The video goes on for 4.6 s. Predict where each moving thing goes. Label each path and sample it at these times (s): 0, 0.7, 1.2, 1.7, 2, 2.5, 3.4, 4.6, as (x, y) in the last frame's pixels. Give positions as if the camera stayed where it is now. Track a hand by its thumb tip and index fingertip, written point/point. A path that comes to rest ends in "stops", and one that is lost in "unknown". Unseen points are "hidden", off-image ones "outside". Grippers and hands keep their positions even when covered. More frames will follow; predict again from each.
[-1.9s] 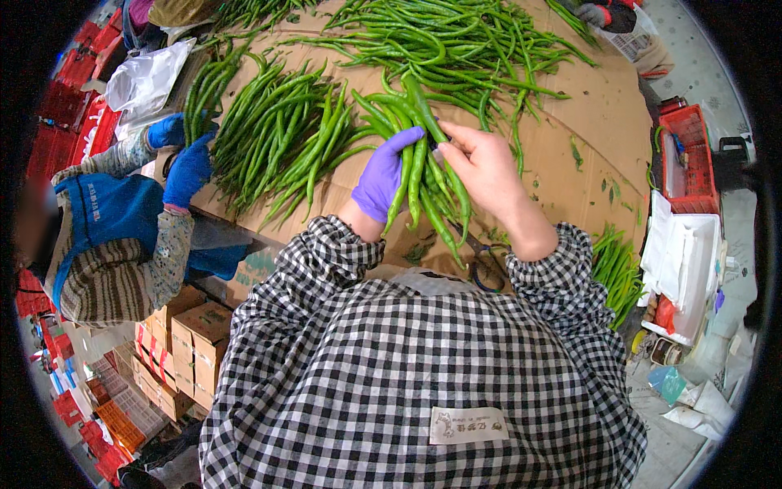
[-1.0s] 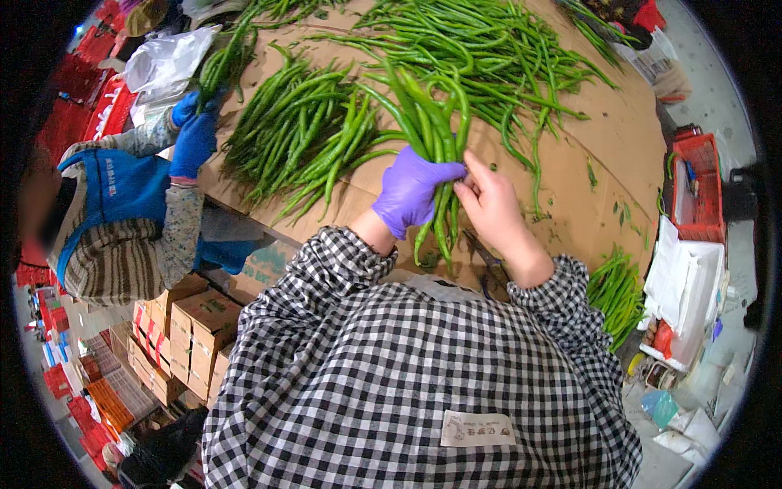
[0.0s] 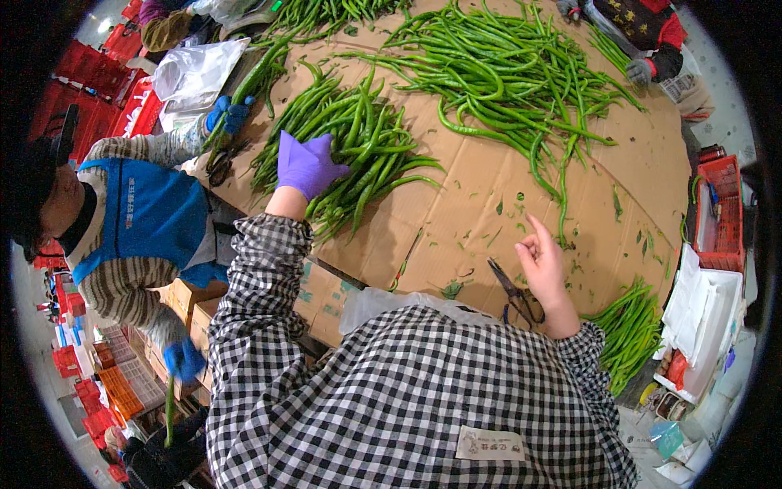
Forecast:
large bunch of green chili peppers: (346, 141) (347, 136) (318, 139) stops
small bunch of green chili peppers: hidden hidden hidden hidden hidden hidden (545, 118) (508, 197)
left hand: (346, 168)/(332, 138) (363, 165)/(340, 122) (359, 161)/(345, 122) (373, 174)/(370, 126) (354, 150)/(343, 107) (469, 165)/(457, 143) (541, 213)/(542, 196) (532, 204)/(539, 186)
right hand: (518, 247)/(530, 216) (512, 253)/(520, 228) (511, 259)/(516, 238) (546, 218)/(550, 206) (542, 172)/(543, 161) (493, 64)/(513, 35) (589, 150)/(591, 118) (530, 257)/(530, 227)

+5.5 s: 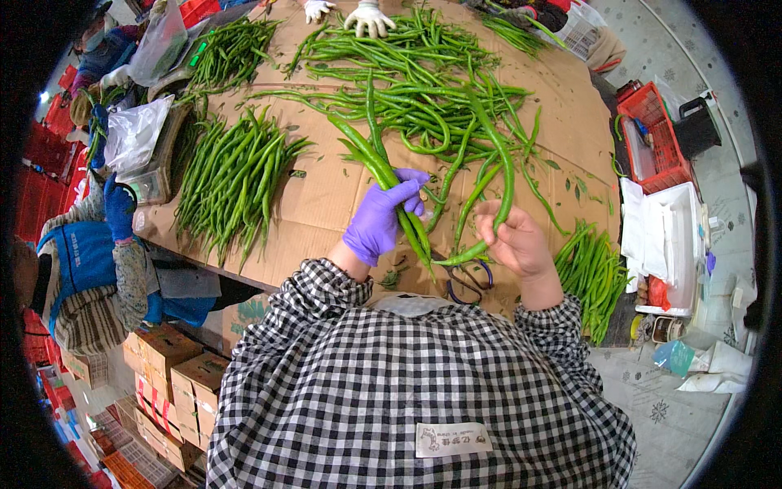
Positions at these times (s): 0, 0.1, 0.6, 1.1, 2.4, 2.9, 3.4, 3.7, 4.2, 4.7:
small bunch of green chili peppers: (390, 181) (392, 182) (365, 189) (366, 207) (381, 198) (323, 213) (299, 265) (276, 231) (294, 210) (287, 216)
long curved green chili pepper: (507, 177) (508, 178) (576, 258) hidden hidden hidden hidden hidden hidden hidden
light green chili pepper: (475, 196) (475, 196) (475, 196) (477, 194) (395, 159) (342, 181) (340, 249) (295, 197) (302, 168) (286, 174)
left hand: (415, 180)/(425, 176) (419, 184)/(428, 179) (390, 190)/(396, 183) (360, 178)/(379, 174) (402, 198)/(412, 192) (345, 219)/(344, 219) (309, 290)/(306, 279) (296, 262)/(298, 252) (316, 228)/(321, 225) (303, 221)/(310, 217)
right hand: (501, 227)/(476, 208) (502, 229)/(478, 209) (565, 272)/(579, 265) (465, 216)/(480, 223) (449, 207)/(451, 208) (441, 171)/(441, 164) (410, 144)/(407, 138) (411, 158)/(397, 155) (433, 165)/(425, 162) (455, 171)/(459, 163)

